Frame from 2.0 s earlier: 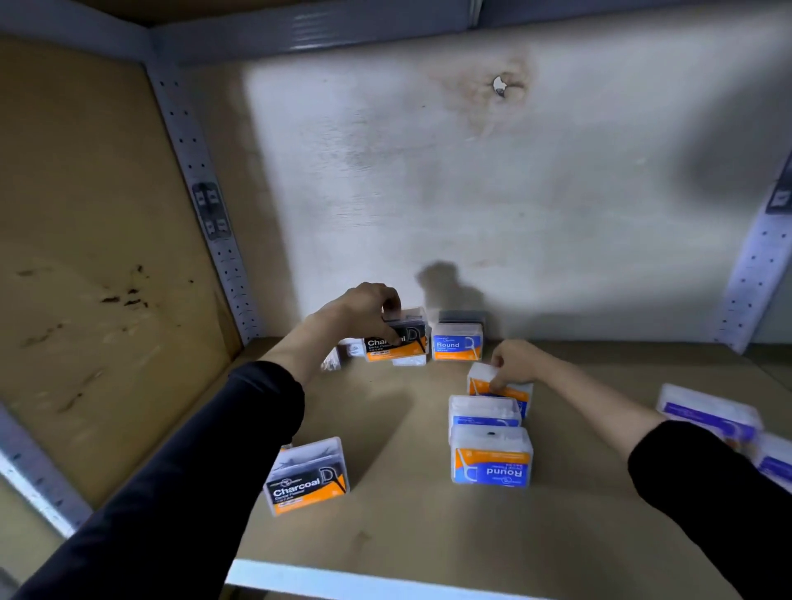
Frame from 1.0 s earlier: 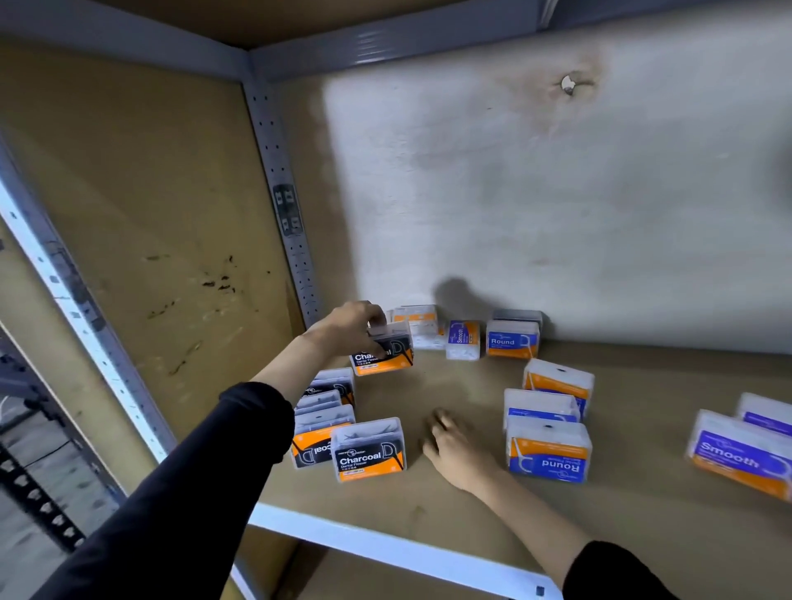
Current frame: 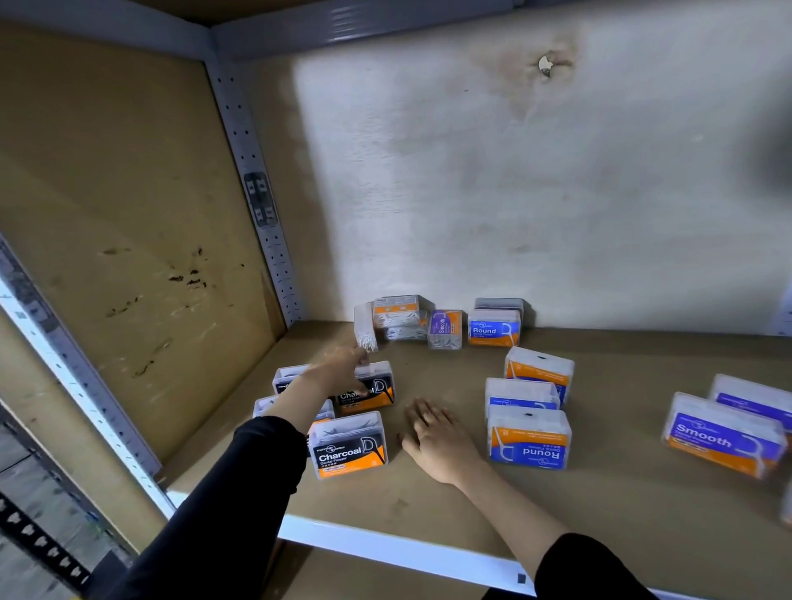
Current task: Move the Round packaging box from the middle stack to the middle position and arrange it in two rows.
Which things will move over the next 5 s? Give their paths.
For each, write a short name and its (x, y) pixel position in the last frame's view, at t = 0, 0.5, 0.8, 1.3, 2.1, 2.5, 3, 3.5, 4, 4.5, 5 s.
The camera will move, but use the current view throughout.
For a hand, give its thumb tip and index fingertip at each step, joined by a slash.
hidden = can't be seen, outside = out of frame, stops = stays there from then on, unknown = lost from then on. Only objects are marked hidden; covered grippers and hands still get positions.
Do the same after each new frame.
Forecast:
purple Smooth floss pick box: (445, 329) (445, 329) (445, 329) (448, 326) (427, 329) (415, 319) (446, 307) (579, 313) (608, 327) (606, 333) (648, 371)
blue Round floss pick box: (494, 328) (494, 328) (494, 328) (490, 325) (482, 334) (457, 370) (466, 381) stops
left hand: (366, 389)/(364, 359) (387, 349)/(378, 341) (417, 316)/(407, 316) (438, 317)/(423, 320) (422, 330)/(408, 322) (412, 317)/(396, 305) (442, 305)/(427, 288) (569, 307)/(552, 290) (603, 325)/(586, 298) (598, 331)/(590, 302) (641, 371)/(642, 338)
right hand: (402, 430)/(408, 399) (413, 409)/(420, 401) (466, 335)/(466, 326) (495, 325)/(495, 309) (492, 337)/(483, 319) (466, 367)/(451, 343) (476, 357)/(475, 334) (606, 446)/(615, 429) (605, 480)/(615, 434) stops

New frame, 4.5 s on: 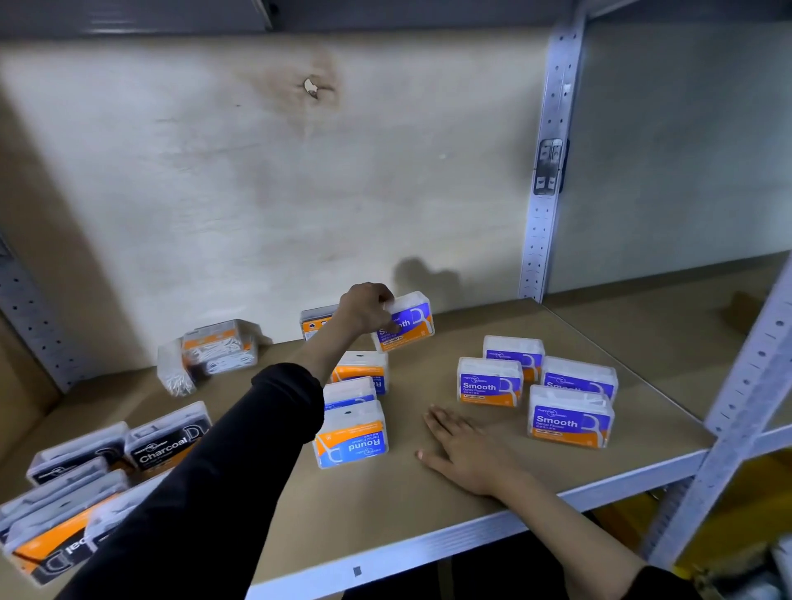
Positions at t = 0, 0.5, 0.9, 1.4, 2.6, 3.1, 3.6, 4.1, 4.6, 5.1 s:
purple Smooth floss pick box: (405, 322) (446, 344) (458, 350) stops
blue Round floss pick box: (212, 341) (212, 341) (212, 341) (212, 341) (227, 337) (239, 340) (241, 338) (240, 315) (199, 343) (107, 360)
black Charcoal floss pick box: (318, 323) (318, 323) (318, 323) (318, 323) (322, 328) (316, 338) (315, 341) (332, 305) (291, 354) (197, 457)
left hand: (395, 322)/(388, 297) (436, 347)/(434, 319) (445, 353)/(448, 326) (346, 303)/(354, 290) (227, 355)/(230, 330) (239, 359)/(246, 326) (229, 350)/(235, 326) (234, 323)/(231, 317) (191, 345)/(196, 325) (101, 362)/(106, 338)
right hand: (419, 449)/(423, 407) (415, 449)/(423, 408) (420, 449)/(423, 406) (409, 366)/(406, 367) (320, 324)/(332, 314) (327, 320)/(318, 318) (324, 338)/(316, 328) (337, 312)/(340, 295) (297, 358)/(299, 333) (215, 457)/(223, 438)

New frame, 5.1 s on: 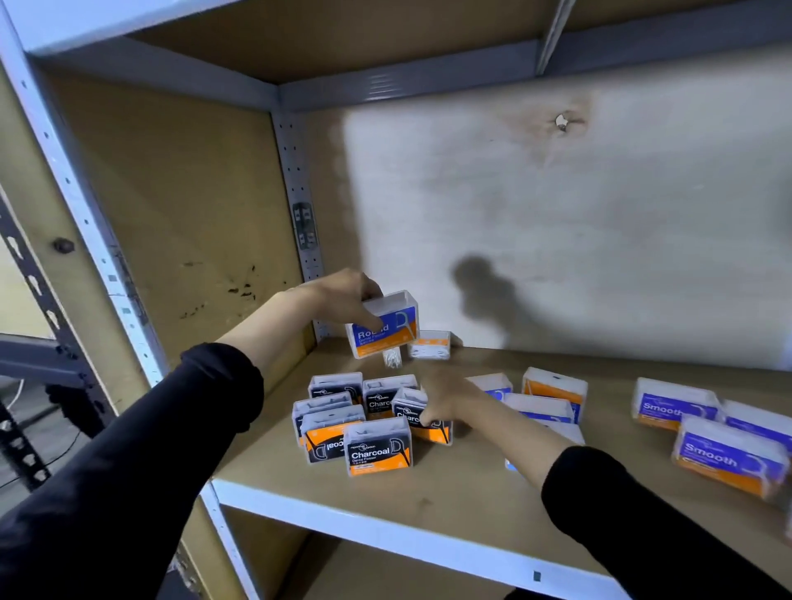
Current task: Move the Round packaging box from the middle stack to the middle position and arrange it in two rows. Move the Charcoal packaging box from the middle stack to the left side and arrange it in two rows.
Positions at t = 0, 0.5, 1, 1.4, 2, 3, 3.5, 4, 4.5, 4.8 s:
blue Round floss pick box: (382, 324) (448, 317) (557, 328) (576, 342) (577, 428) (567, 487) stops
left hand: (382, 324)/(382, 309) (442, 317)/(438, 307) (545, 326)/(546, 321) (567, 338)/(565, 330) (574, 426)/(564, 410) (573, 483)/(572, 449) (493, 346)/(488, 348) (398, 321)/(393, 318) (401, 342)/(382, 338) (399, 348)/(392, 333)
right hand: (425, 422)/(432, 409) (470, 387)/(474, 379) (633, 443)/(635, 440) (617, 477)/(628, 441) (613, 489)/(624, 450) (613, 490)/(622, 451) (591, 390)/(594, 393) (462, 337)/(464, 337) (435, 347)/(426, 329) (444, 343)/(451, 344)

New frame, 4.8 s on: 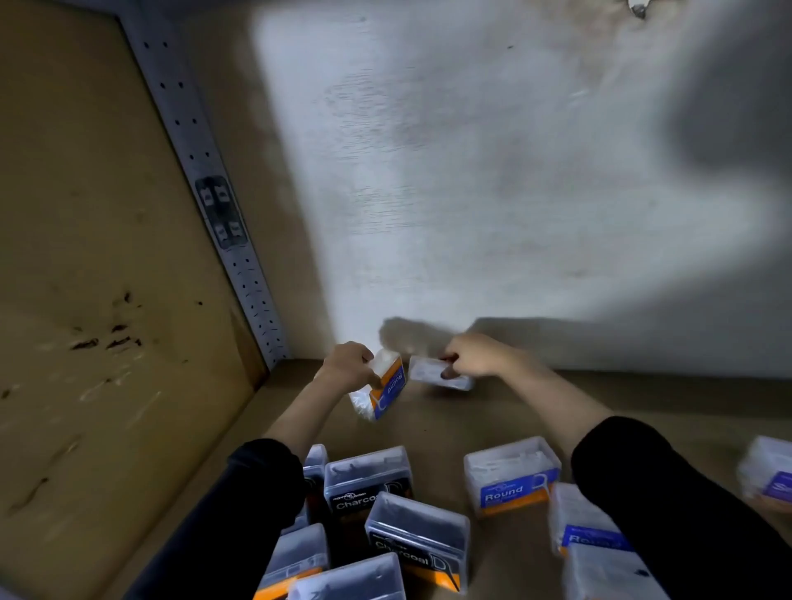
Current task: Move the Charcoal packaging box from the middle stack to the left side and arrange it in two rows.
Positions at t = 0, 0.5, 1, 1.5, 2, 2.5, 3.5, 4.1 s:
blue Round floss pick box: (379, 385) (383, 387) (382, 388) (431, 355) (772, 598) outside outside outside
purple Smooth floss pick box: (441, 372) (455, 385) (470, 377) (542, 348) outside outside outside outside
left hand: (380, 382)/(369, 357) (388, 386)/(373, 362) (382, 386)/(370, 367) (425, 340)/(418, 313) (659, 489)/(659, 443) (628, 590)/(565, 546) outside outside
right hand: (443, 373)/(452, 370) (438, 369)/(467, 371) (449, 376)/(466, 366) (525, 340)/(565, 340) outside outside outside outside

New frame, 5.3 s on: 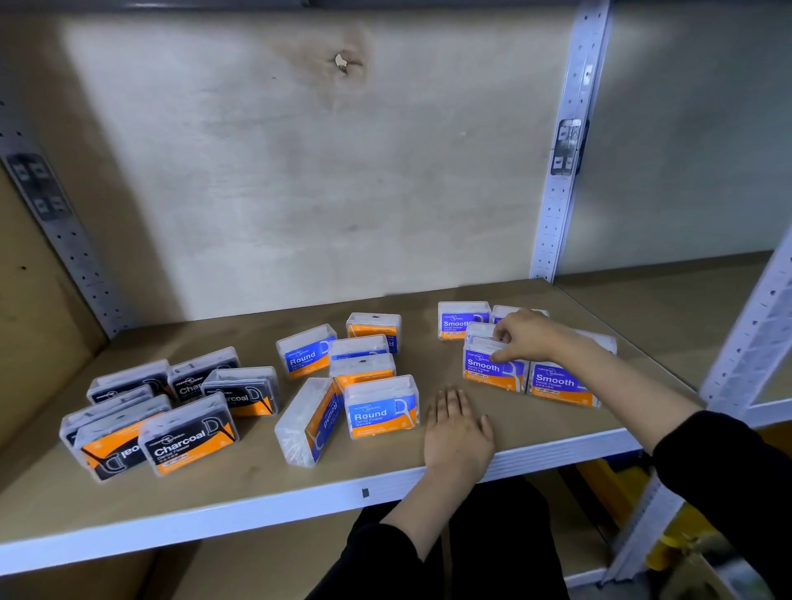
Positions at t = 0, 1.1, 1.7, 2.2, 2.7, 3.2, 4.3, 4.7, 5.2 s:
purple Smooth floss pick box: (463, 319) (463, 319) (463, 319) (463, 319) (471, 309) (481, 299) (493, 280) (499, 271) (515, 245)
purple Smooth floss pick box: (514, 313) (514, 313) (514, 313) (514, 313) (521, 317) (521, 309) (515, 303) (515, 300) (524, 283)
left hand: (482, 412)/(456, 384) (486, 410)/(471, 406) (486, 343)/(475, 339) (462, 299)/(460, 291) (471, 315)/(469, 309) (470, 315)/(473, 292) (466, 319)/(465, 297) (465, 321)/(464, 298) (497, 321)/(502, 314)
right hand: (489, 354)/(497, 340) (510, 330)/(513, 322) (535, 318)/(535, 311) (535, 305)/(532, 301) (520, 321)/(513, 307) (524, 314)/(512, 294) (519, 309)/(511, 294) (517, 308)/(509, 291) (551, 309)/(545, 306)

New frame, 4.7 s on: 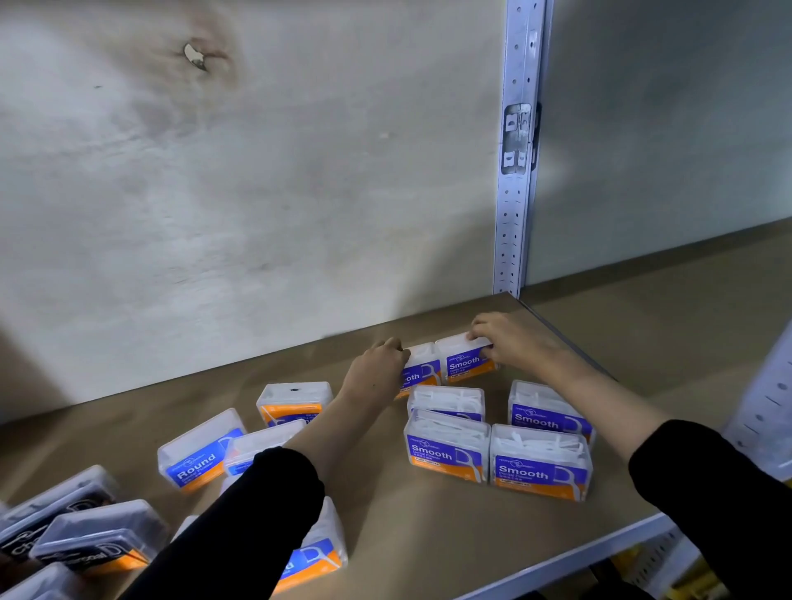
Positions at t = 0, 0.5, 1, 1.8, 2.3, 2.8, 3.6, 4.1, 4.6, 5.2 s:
purple Smooth floss pick box: (418, 369) (407, 354) stops
purple Smooth floss pick box: (447, 400) (447, 400) (443, 399) (428, 399) (438, 394) (433, 392) (429, 390) (430, 390) (422, 393) (422, 393)
purple Smooth floss pick box: (549, 408) (549, 408) (552, 406) (527, 396) (517, 394) (482, 379) stops
left hand: (412, 377)/(410, 343) (445, 385)/(453, 368) (453, 397)/(449, 376) (441, 384)/(432, 360) (434, 392)/(433, 366) (427, 386)/(428, 365) (427, 382)/(429, 359) (431, 387)/(432, 361) (452, 397)/(455, 378) (444, 443)/(452, 405)
right hand: (474, 352)/(464, 328) (513, 361)/(505, 354) (535, 402)/(533, 382) (514, 388)/(507, 368) (513, 391)/(494, 362) (485, 371)/(467, 349) (479, 368)/(463, 345) (477, 371)/(465, 348) (510, 396)/(495, 385) (520, 453)/(502, 413)

